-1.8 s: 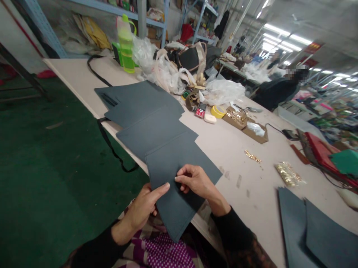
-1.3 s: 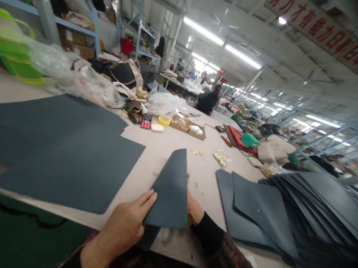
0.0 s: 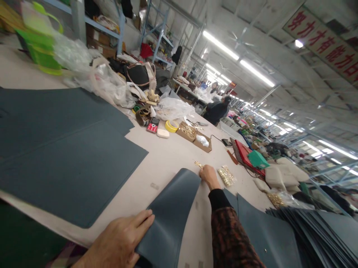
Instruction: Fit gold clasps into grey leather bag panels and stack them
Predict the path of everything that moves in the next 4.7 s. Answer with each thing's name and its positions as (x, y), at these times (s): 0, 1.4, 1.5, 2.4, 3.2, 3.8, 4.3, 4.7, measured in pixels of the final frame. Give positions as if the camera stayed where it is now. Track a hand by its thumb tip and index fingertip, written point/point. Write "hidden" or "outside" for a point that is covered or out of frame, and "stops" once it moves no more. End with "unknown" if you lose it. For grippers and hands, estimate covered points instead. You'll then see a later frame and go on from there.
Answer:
grey leather panel: (169, 216) (162, 221) (165, 223) hidden (226, 253) (265, 256) (228, 246) (228, 246)
grey leather panel: (263, 238) (263, 238) (263, 238) (287, 256) outside hidden hidden hidden
gold clasp: (201, 167) (145, 214) (148, 215) hidden hidden (276, 267) outside hidden
left hand: (124, 250)/(154, 219) (133, 244)/(152, 227) (133, 242)/(152, 227) unknown
right hand: (203, 170)/(202, 171) (151, 215)/(152, 216) (151, 214)/(153, 215) (257, 249)/(249, 233) (191, 257)/(186, 239) outside outside outside

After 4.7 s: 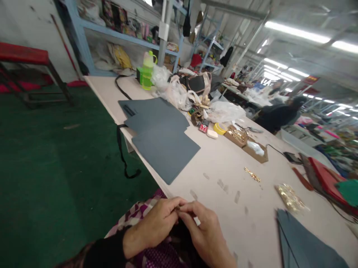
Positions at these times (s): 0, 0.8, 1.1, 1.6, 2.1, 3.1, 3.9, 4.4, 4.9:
grey leather panel: (166, 150) (171, 189) (173, 187) (175, 183) (214, 197) (216, 196) (211, 194) (216, 175) (215, 188)
gold clasp: hidden hidden hidden hidden hidden (251, 167) (197, 187) stops
left hand: (180, 213)/(194, 209) (158, 193)/(160, 192) (163, 193)/(164, 197) (163, 197)/(165, 191) (182, 202)/(199, 188) (180, 205)/(199, 193) (191, 205)/(198, 198) unknown
right hand: (186, 210)/(180, 212) (180, 198)/(177, 201) (173, 188)/(175, 190) (172, 185)/(175, 186) (217, 183)/(216, 186) (253, 169)/(250, 170) (201, 190)/(198, 192) (201, 190)/(196, 190) (197, 189)/(197, 187)

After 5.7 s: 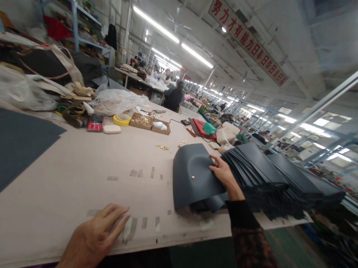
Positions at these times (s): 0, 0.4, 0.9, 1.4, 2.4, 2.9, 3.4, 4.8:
grey leather panel: (196, 175) (206, 183) (202, 179) stops
grey leather panel: (22, 141) (22, 141) (22, 141) (22, 141) (22, 141) (22, 141) outside (111, 190)
gold clasp: (193, 177) (201, 180) (211, 184) stops
handful of gold clasp parts: hidden hidden (102, 220) (59, 240) outside outside hidden hidden
left hand: (117, 224)/(128, 217) (126, 217)/(127, 210) (99, 221)/(112, 202) (58, 246)/(66, 207) outside/(9, 221) outside outside (61, 240)/(91, 204)
right hand: (210, 167)/(209, 156) (201, 175)/(200, 170) (177, 173)/(178, 173) (67, 238)/(49, 237) (36, 246)/(29, 245) outside outside unknown

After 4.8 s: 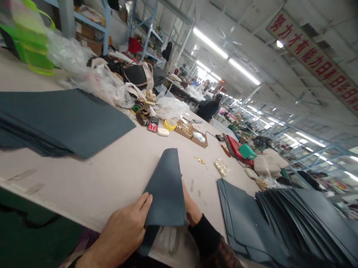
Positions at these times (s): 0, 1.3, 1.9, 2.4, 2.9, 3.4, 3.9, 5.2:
grey leather panel: (167, 192) hidden (167, 197) (170, 179) (167, 196) (182, 193) (248, 217) (248, 217)
grey leather panel: (70, 121) (70, 121) (70, 121) (70, 121) (70, 121) (70, 121) (70, 121) (98, 162)
gold clasp: hidden (198, 159) (152, 201) (151, 200) (150, 199) (173, 194) (258, 224) (258, 224)

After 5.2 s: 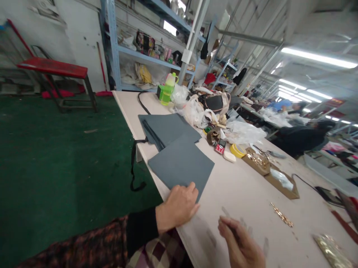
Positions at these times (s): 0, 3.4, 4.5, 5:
grey leather panel: (182, 165) hidden (233, 238) (234, 230)
gold clasp: hidden (266, 229) (219, 225) (237, 243)

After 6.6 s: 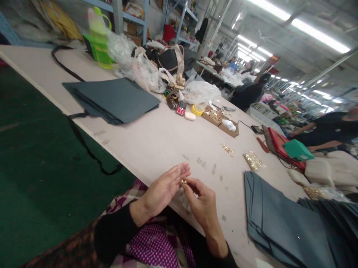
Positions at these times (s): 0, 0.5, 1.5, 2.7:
left hand: (181, 169)/(188, 166) (182, 178)/(187, 174) (179, 180)/(186, 177) unknown

